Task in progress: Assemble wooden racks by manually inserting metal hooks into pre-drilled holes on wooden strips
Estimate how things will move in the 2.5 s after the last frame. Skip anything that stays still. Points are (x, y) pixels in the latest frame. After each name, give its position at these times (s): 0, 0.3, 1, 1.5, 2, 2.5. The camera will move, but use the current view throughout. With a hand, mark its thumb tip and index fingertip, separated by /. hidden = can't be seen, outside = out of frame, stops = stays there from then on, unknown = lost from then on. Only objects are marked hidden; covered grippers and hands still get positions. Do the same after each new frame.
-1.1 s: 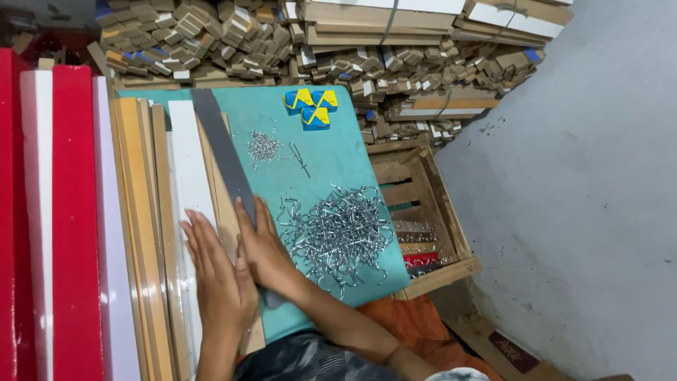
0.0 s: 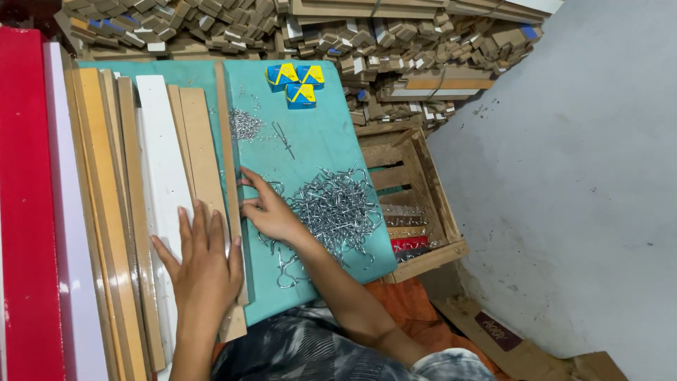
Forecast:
wooden strip with gray face: (232, 185) (233, 182) (257, 135) (276, 126) (278, 119) (249, 122)
left hand: (236, 241)/(219, 211) (250, 234)/(232, 207) (261, 236)/(237, 188) (268, 253)/(244, 211) (266, 257)/(243, 216) (257, 247)/(236, 212)
right hand: (242, 204)/(240, 168) (239, 196)/(237, 170) (260, 171)/(275, 115) (302, 88)/(323, 24) (322, 64)/(325, 16) (268, 81)/(269, 28)

